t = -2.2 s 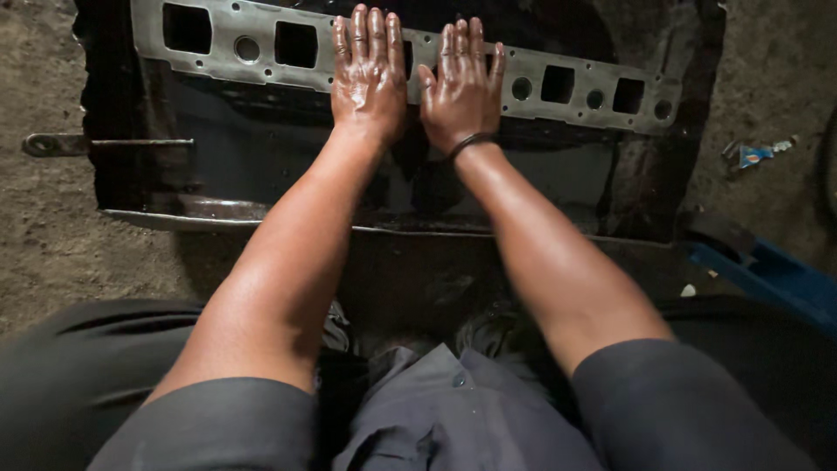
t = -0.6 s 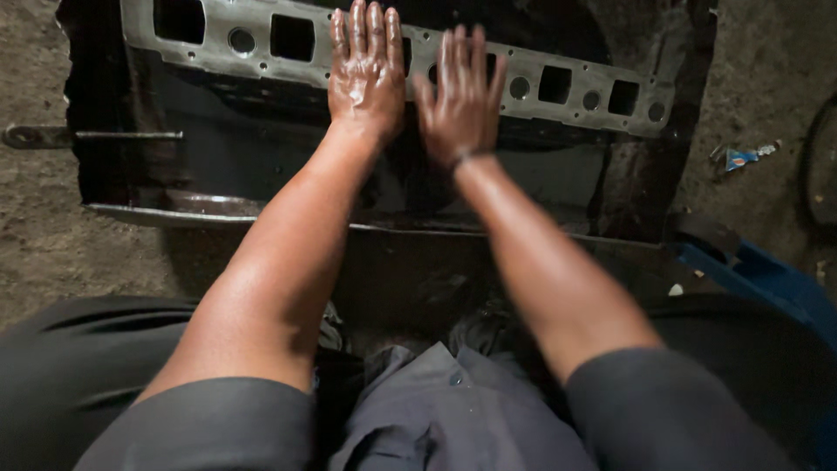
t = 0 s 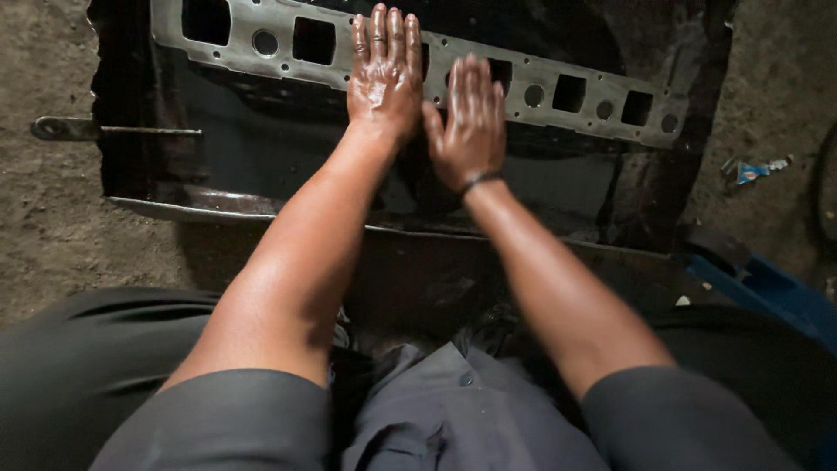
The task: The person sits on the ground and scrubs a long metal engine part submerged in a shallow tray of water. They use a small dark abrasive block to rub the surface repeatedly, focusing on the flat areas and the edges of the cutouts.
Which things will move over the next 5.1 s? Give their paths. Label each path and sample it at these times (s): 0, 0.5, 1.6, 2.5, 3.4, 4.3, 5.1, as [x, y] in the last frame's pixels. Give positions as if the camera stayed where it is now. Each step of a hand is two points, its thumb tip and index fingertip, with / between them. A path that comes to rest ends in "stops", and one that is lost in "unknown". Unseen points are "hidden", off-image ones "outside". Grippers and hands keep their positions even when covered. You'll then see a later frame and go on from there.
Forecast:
left hand: [420, 84]/[405, 14] [420, 94]/[378, 3] [361, 53]/outside [479, 157]/[489, 101] [471, 164]/[481, 95] [481, 162]/[480, 79] [479, 148]/[478, 77]
right hand: [428, 103]/[462, 58] [444, 111]/[462, 59] [418, 119]/[423, 81] [492, 150]/[505, 118] [550, 142]/[551, 105] [621, 152]/[668, 112] [563, 161]/[608, 108]

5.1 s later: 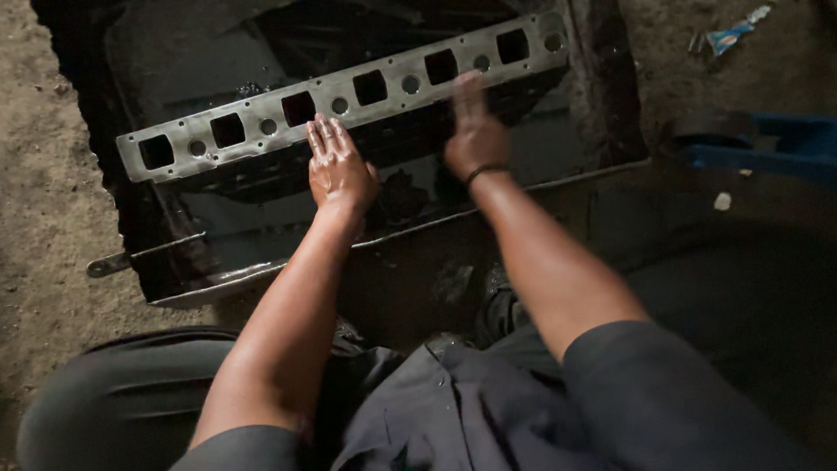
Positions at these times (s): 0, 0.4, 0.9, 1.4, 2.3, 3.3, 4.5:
left hand: [370, 167]/[330, 117] [367, 165]/[332, 117] [370, 165]/[334, 115] [364, 168]/[332, 118] [360, 166]/[333, 121] [347, 165]/[334, 127] [279, 177]/[266, 153]
right hand: [480, 134]/[476, 69] [480, 139]/[480, 79] [482, 136]/[483, 74] [453, 138]/[453, 80] [490, 128]/[491, 61] [381, 169]/[348, 115] [395, 149]/[385, 89]

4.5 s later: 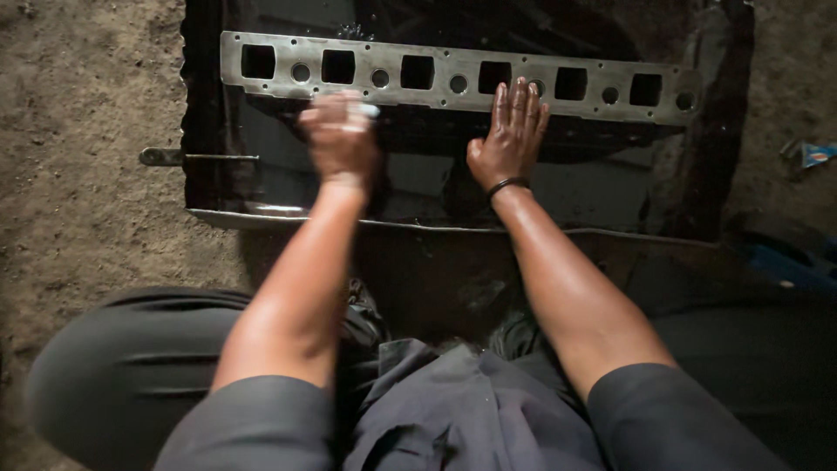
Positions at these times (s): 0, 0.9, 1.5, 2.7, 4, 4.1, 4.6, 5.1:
small dark abrasive pad (folded sandpaper): [365, 111] [341, 95] [291, 92] [250, 87] [243, 62] [266, 71] hidden hidden
left hand: [361, 121]/[359, 92] [333, 106]/[318, 78] [298, 101]/[282, 78] [262, 100]/[242, 80] [255, 78]/[238, 54] [268, 83]/[254, 68] [214, 67]/[200, 51] [263, 63]/[250, 42]

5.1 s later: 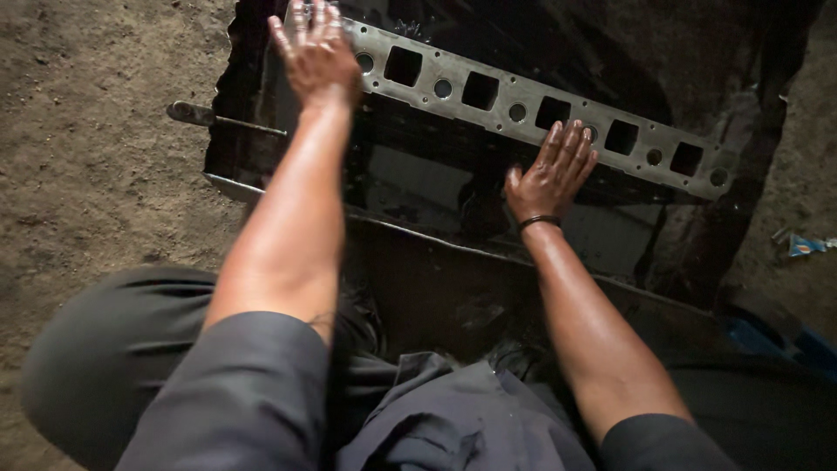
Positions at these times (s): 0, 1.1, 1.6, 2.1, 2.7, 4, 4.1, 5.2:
small dark abrasive pad (folded sandpaper): hidden [316, 51] [325, 46] [379, 17] [413, 50] [491, 89] [472, 82] [392, 30]
left hand: [327, 28]/[317, 2] [314, 63]/[300, 36] [323, 49]/[302, 27] [386, 35]/[377, 24] [404, 51]/[395, 19] [472, 87]/[474, 58] [454, 83]/[458, 58] [410, 59]/[395, 31]

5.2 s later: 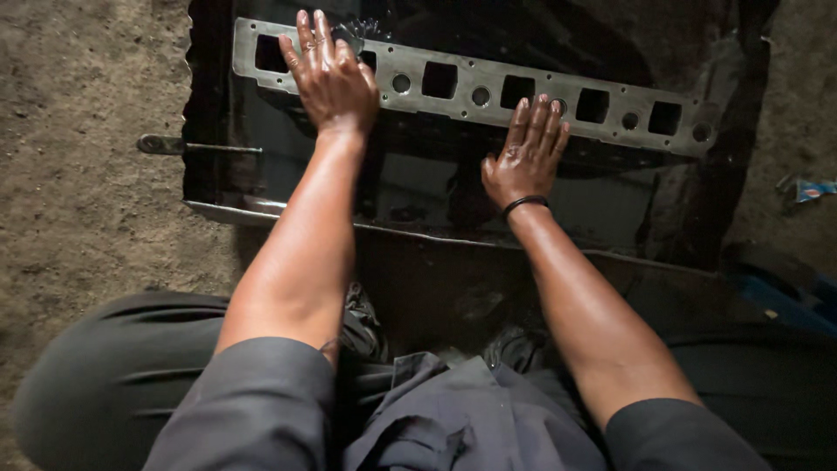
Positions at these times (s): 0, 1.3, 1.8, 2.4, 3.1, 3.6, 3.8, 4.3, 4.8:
small dark abrasive pad (folded sandpaper): [335, 43] [445, 78] [479, 90] [513, 140] [501, 145] [502, 142] [498, 140] [485, 141] [496, 135]
left hand: [358, 68]/[338, 43] [450, 97]/[441, 70] [469, 83]/[464, 86] [519, 161]/[507, 141] [506, 125]/[490, 131] [508, 127]/[491, 127] [504, 132]/[489, 132] [469, 124]/[472, 124] [478, 131]/[478, 128]
right hand: [491, 155]/[529, 97] [489, 157]/[529, 96] [505, 119]/[528, 97] [530, 136]/[519, 129] [520, 144]/[499, 139] [517, 146]/[500, 141] [509, 152]/[495, 141] [513, 139]/[502, 135] [517, 131]/[508, 135]

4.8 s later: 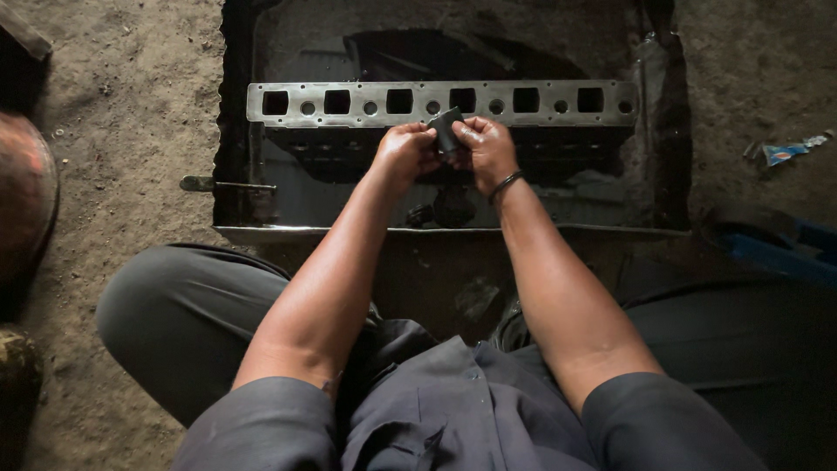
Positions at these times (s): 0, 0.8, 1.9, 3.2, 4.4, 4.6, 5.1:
left hand: [432, 132]/[436, 131] [427, 124]/[424, 134] [417, 129]/[414, 130] [452, 149]/[441, 139] [437, 155]/[424, 120] stops
right hand: [457, 121]/[452, 127] [448, 135]/[459, 124] [467, 125]/[457, 119] [467, 139]/[464, 124] [527, 159]/[536, 109] [472, 161]/[463, 119] [505, 160]/[498, 113]

